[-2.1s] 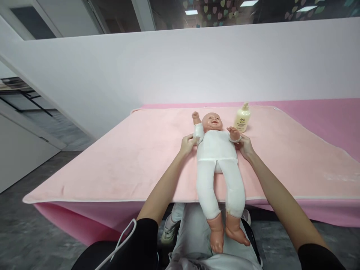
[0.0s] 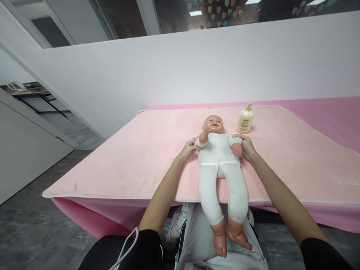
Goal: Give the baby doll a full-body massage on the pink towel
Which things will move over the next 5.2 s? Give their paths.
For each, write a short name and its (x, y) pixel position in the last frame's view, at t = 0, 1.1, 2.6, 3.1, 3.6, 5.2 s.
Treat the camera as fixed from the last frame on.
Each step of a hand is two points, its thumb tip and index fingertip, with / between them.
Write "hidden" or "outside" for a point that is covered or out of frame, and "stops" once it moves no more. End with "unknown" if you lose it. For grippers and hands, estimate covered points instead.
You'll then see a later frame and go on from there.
left hand: (201, 147)/(203, 140) (202, 141)/(202, 137) (199, 139)/(200, 140) (200, 148)/(194, 149) (199, 140)/(194, 141) (203, 147)/(201, 141)

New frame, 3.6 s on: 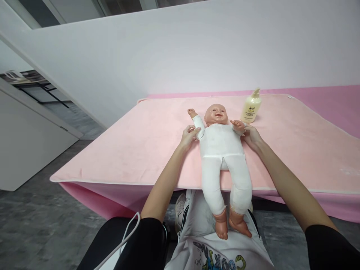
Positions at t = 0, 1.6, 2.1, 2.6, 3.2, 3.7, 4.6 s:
left hand: (201, 128)/(195, 130) (205, 136)/(203, 131) (200, 131)/(195, 130) (190, 125)/(189, 125) (184, 123)/(176, 122) (181, 128)/(172, 120) (199, 133)/(205, 123)

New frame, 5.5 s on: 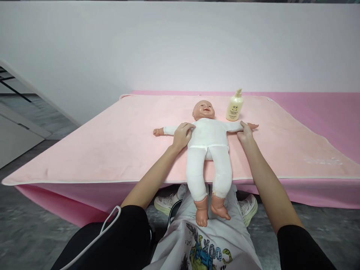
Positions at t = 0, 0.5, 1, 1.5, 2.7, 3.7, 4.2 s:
left hand: (189, 131)/(195, 129) (188, 166)/(194, 161) (209, 218)/(195, 204) (196, 209)/(179, 197) (168, 164)/(147, 162) (207, 142)/(202, 135) (206, 143)/(200, 135)

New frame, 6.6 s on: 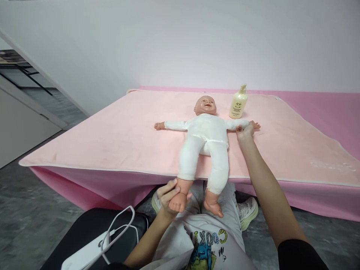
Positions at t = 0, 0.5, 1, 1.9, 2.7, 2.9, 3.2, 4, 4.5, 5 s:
left hand: (190, 189)/(176, 188) (194, 145)/(185, 139) stops
right hand: (251, 121)/(247, 120) (219, 120)/(221, 112) (213, 125)/(212, 115) (212, 126)/(211, 116) (224, 115)/(228, 110) (238, 113)/(241, 115) (249, 115)/(245, 115) (233, 112)/(236, 108) (211, 126)/(210, 116) (212, 125)/(211, 115)

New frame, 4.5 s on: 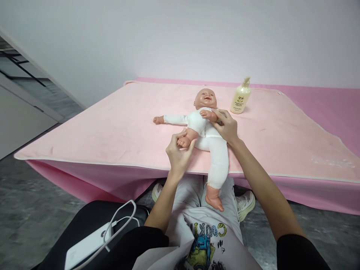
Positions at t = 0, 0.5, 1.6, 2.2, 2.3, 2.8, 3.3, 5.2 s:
left hand: (195, 140)/(186, 134) (196, 142)/(186, 136) (197, 173)/(186, 172) (205, 139)/(198, 136) (205, 140)/(198, 137) (205, 153)/(198, 150) (195, 192)/(188, 190) (172, 106)/(168, 102)
right hand: (212, 121)/(211, 110) (213, 120)/(212, 109) (246, 108)/(243, 110) (213, 121)/(212, 110) (212, 120)/(212, 110) (224, 111)/(227, 105) (241, 109)/(240, 112) (219, 193)/(229, 190)

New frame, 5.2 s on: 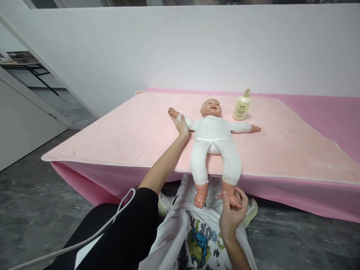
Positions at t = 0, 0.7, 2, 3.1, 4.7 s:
left hand: (181, 114)/(177, 110) (207, 122)/(207, 111) (208, 129)/(211, 119) (196, 116)/(192, 106) (199, 117)/(197, 108)
right hand: (225, 192)/(235, 190) (221, 139)/(228, 131) (221, 142)/(229, 133) (229, 154)/(240, 141) (223, 151)/(234, 141)

